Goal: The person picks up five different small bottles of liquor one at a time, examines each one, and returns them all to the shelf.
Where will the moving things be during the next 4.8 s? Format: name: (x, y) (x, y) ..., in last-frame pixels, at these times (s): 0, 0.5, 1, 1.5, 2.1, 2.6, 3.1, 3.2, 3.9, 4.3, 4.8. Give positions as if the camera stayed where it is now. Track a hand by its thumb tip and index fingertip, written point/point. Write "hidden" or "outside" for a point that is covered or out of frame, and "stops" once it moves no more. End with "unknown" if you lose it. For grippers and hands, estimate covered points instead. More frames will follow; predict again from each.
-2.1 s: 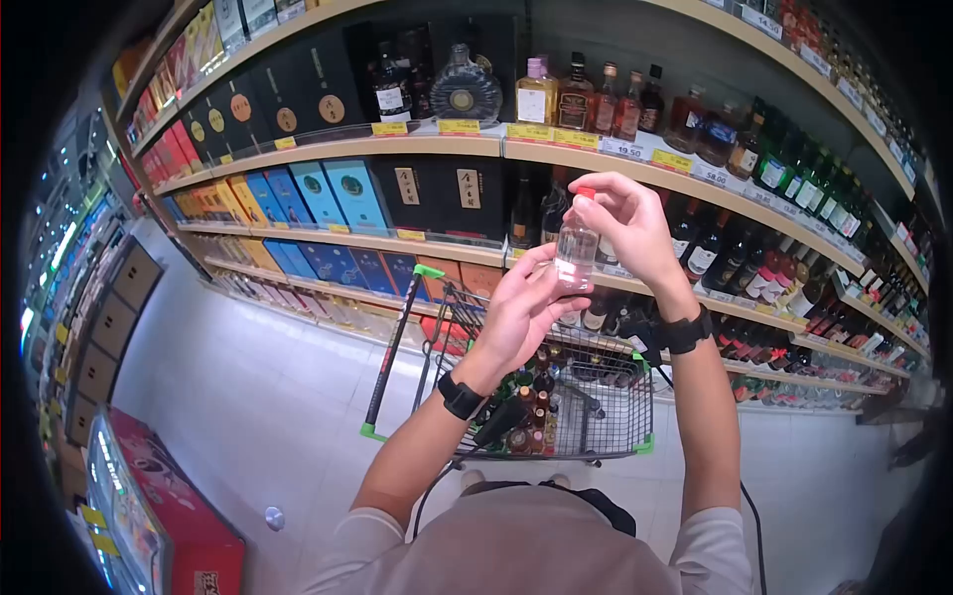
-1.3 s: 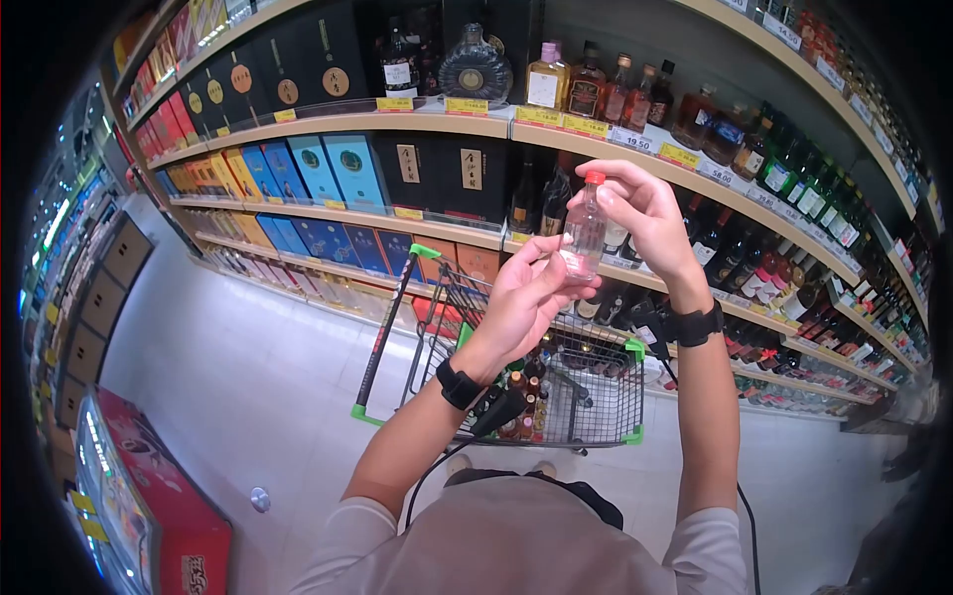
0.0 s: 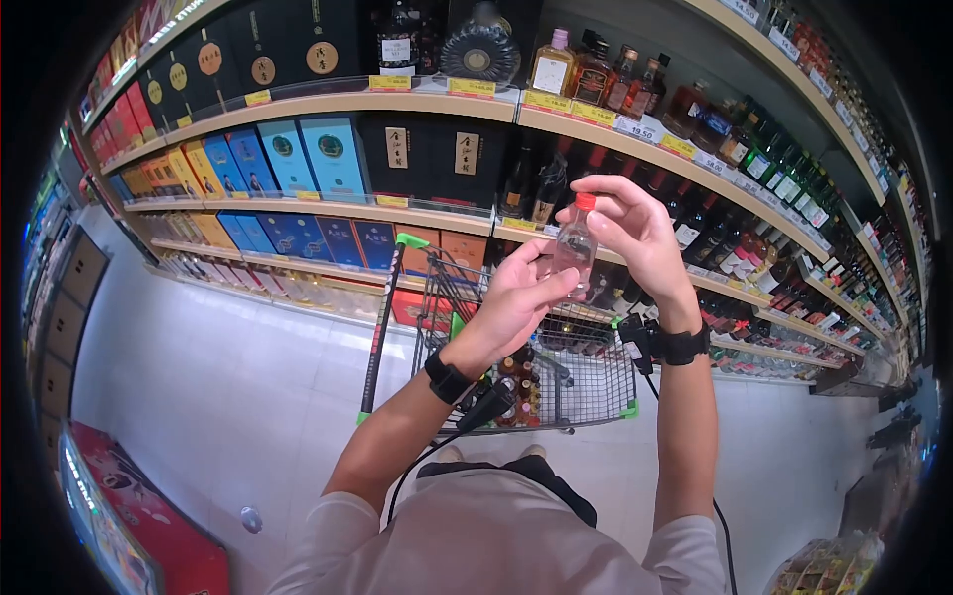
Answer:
small clear liquor bottle with red cap: (573, 247) (555, 261) (589, 313) (701, 323) (723, 182) (697, 23) outside outside outside stops
left hand: (569, 267)/(573, 244) (554, 291)/(550, 254) (594, 340)/(591, 308) (704, 346)/(698, 318) (729, 201)/(720, 175) outside outside stops
right hand: (589, 217)/(576, 190) (561, 239)/(556, 213) (607, 298)/(603, 281) (721, 309)/(718, 295) (741, 162)/(734, 153) outside/(710, 0) outside outside outside outside outside

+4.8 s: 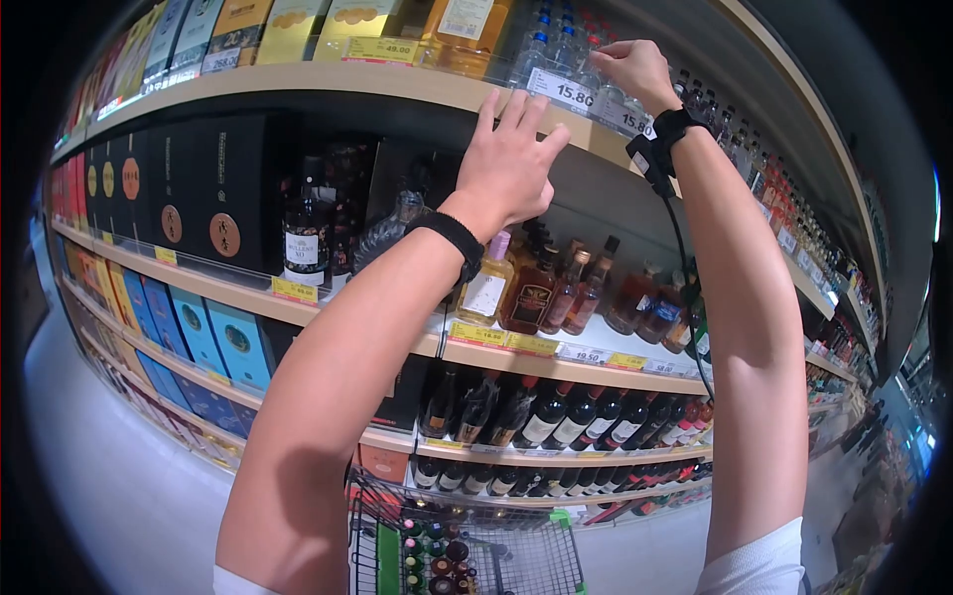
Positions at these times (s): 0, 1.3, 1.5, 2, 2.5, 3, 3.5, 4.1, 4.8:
small clear liquor bottle with red cap: (590, 77) (607, 73) (609, 82) (609, 82) (609, 82) hidden hidden hidden hidden
left hand: (541, 172)/(557, 129) (535, 172)/(556, 129) (535, 171)/(557, 128) (545, 170)/(561, 127) (566, 393)/(576, 381) outside outside outside outside
right hand: (592, 59)/(598, 55) (618, 74)/(621, 68) (619, 72)/(621, 67) (696, 156)/(689, 145) (624, 479)/(617, 474) outside outside outside outside

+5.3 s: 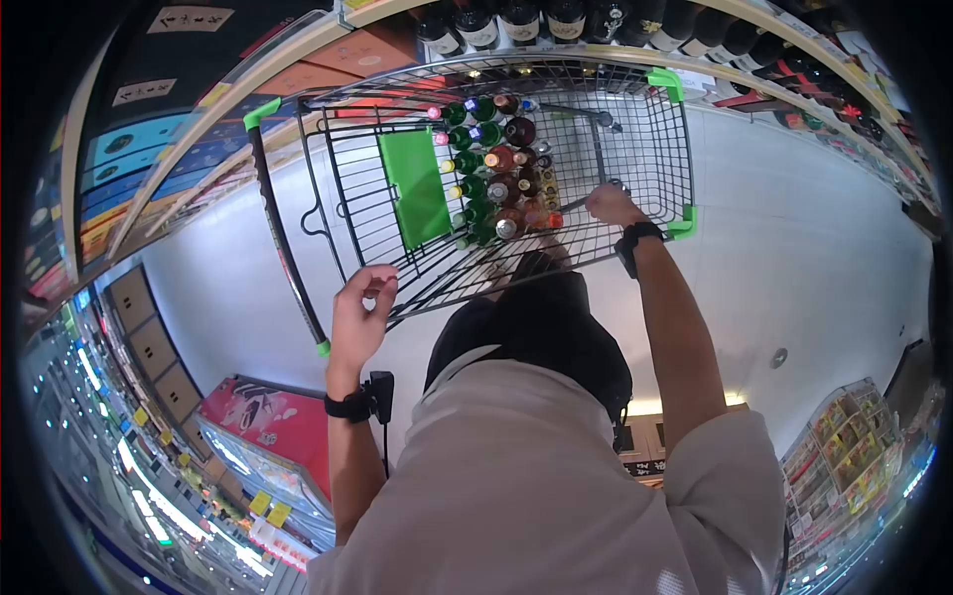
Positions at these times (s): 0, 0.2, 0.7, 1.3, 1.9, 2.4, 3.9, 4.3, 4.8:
small amber liquor bottle with red cap: (549, 220) (549, 220) (542, 222) (553, 221) (577, 218) (572, 225) hidden hidden hidden
left hand: (390, 285)/(392, 274) (394, 293)/(394, 281) (408, 296)/(409, 286) (400, 304)/(399, 292) (360, 304)/(360, 294) (358, 322)/(353, 306) unknown
right hand: (591, 208)/(589, 208) (576, 204)/(578, 210) (560, 233)/(554, 230) (561, 219)/(563, 222) (571, 215)/(588, 221) (593, 230)/(601, 223) unknown

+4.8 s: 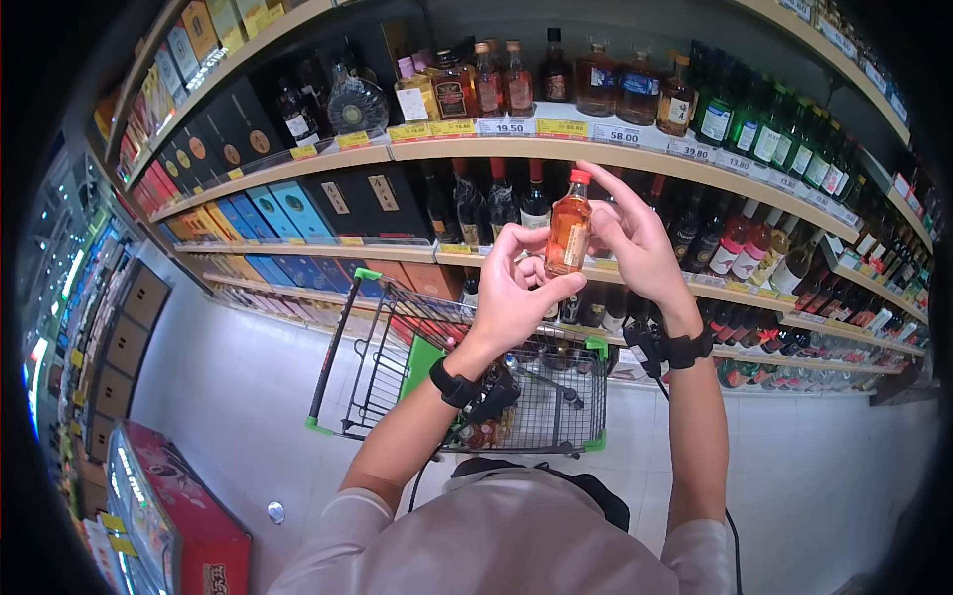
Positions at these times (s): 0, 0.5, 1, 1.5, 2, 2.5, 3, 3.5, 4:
small amber liquor bottle with red cap: (567, 226) (588, 236) (590, 255) (582, 258) (586, 252) (594, 262) (549, 258) (496, 249) (539, 248)
left hand: (578, 278)/(551, 235) (577, 277)/(570, 235) (596, 307)/(575, 261) (586, 313)/(563, 259) (595, 307)/(571, 244) (559, 278)/(595, 261) (548, 295)/(540, 257) (474, 259)/(505, 255) (495, 248)/(543, 249)
right hand: (594, 211)/(583, 167) (617, 219)/(606, 178) (618, 231)/(602, 193) (611, 236)/(596, 195) (616, 236)/(602, 195) (615, 238)/(607, 194) (569, 230)/(566, 194) (512, 211)/(513, 190) (537, 199)/(550, 183)

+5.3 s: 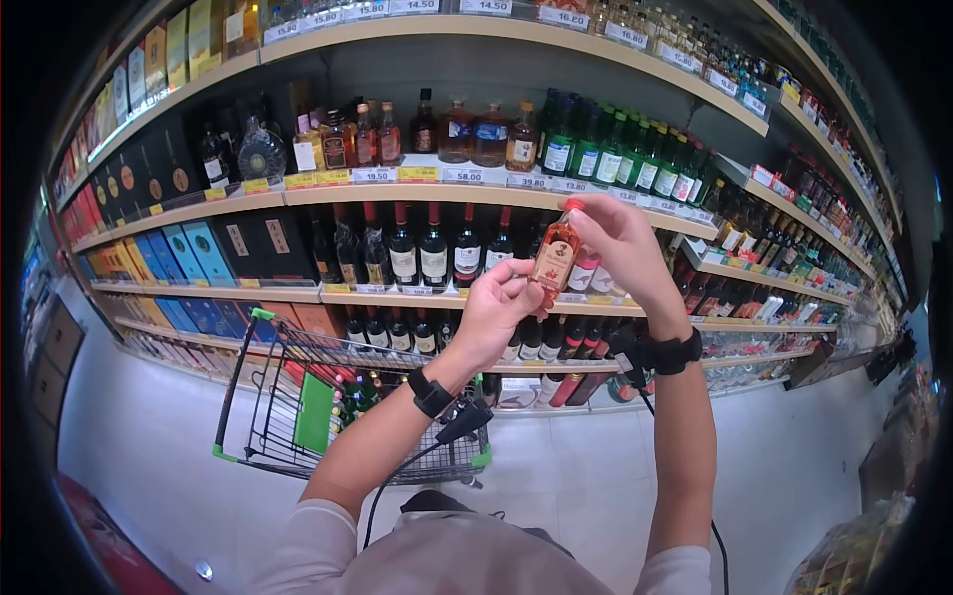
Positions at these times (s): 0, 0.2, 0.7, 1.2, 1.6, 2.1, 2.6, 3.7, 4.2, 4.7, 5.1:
small amber liquor bottle with red cap: (557, 256) (553, 248) (555, 187) (614, 99) (621, 46) outside outside (580, 1) hidden hidden hidden
left hand: (538, 284)/(543, 268) (544, 284)/(537, 262) (515, 220)/(512, 191) (470, 73)/(480, 40) (481, 52)/(488, 15) (483, 53)/(493, 16) (483, 54)/(495, 15) (480, 50)/(492, 14) (482, 61)/(487, 29) (487, 297)/(483, 280) (417, 412)/(421, 410)
right hand: (573, 214)/(563, 208) (569, 208)/(559, 205) (573, 157)/(570, 162) (632, 74)/(628, 78) (630, 20)/(634, 27) outside outside outside (548, 169)/(549, 173) (522, 353)/(522, 360) (530, 421)/(527, 429)

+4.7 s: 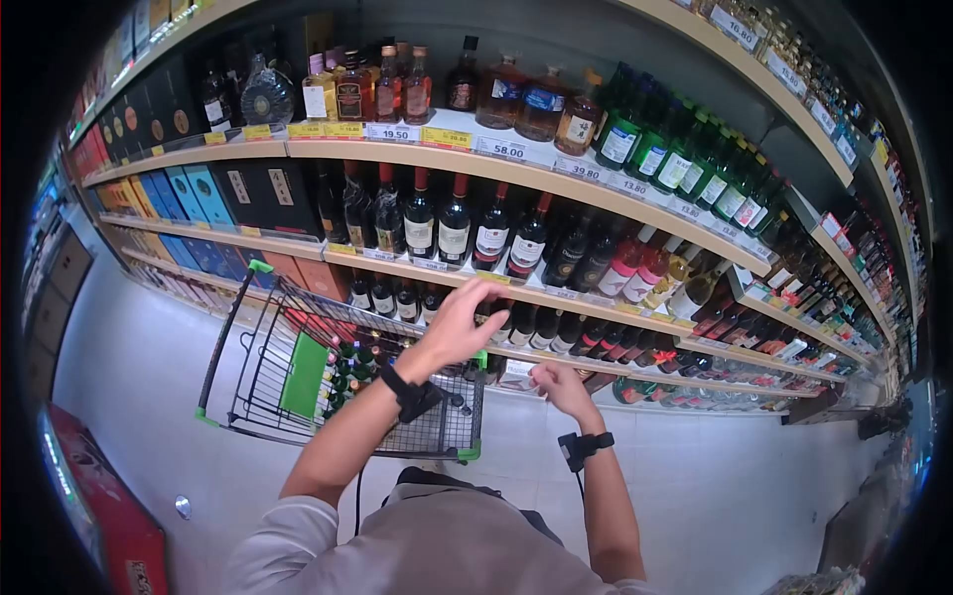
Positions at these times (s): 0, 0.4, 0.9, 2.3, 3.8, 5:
small clear liquor bottle with blue cap: hidden hidden hidden hidden (402, 365) (333, 232)
left hand: (505, 316)/(504, 294) (406, 422)/(410, 419) (358, 455)/(359, 449) (281, 431)/(283, 427) (263, 402)/(265, 397) (357, 288)/(330, 242)
right hand: (534, 372)/(533, 377) (527, 438)/(523, 445) (482, 462)/(478, 461) (410, 393)/(410, 394) (405, 362)/(411, 358) (340, 184)/(325, 167)

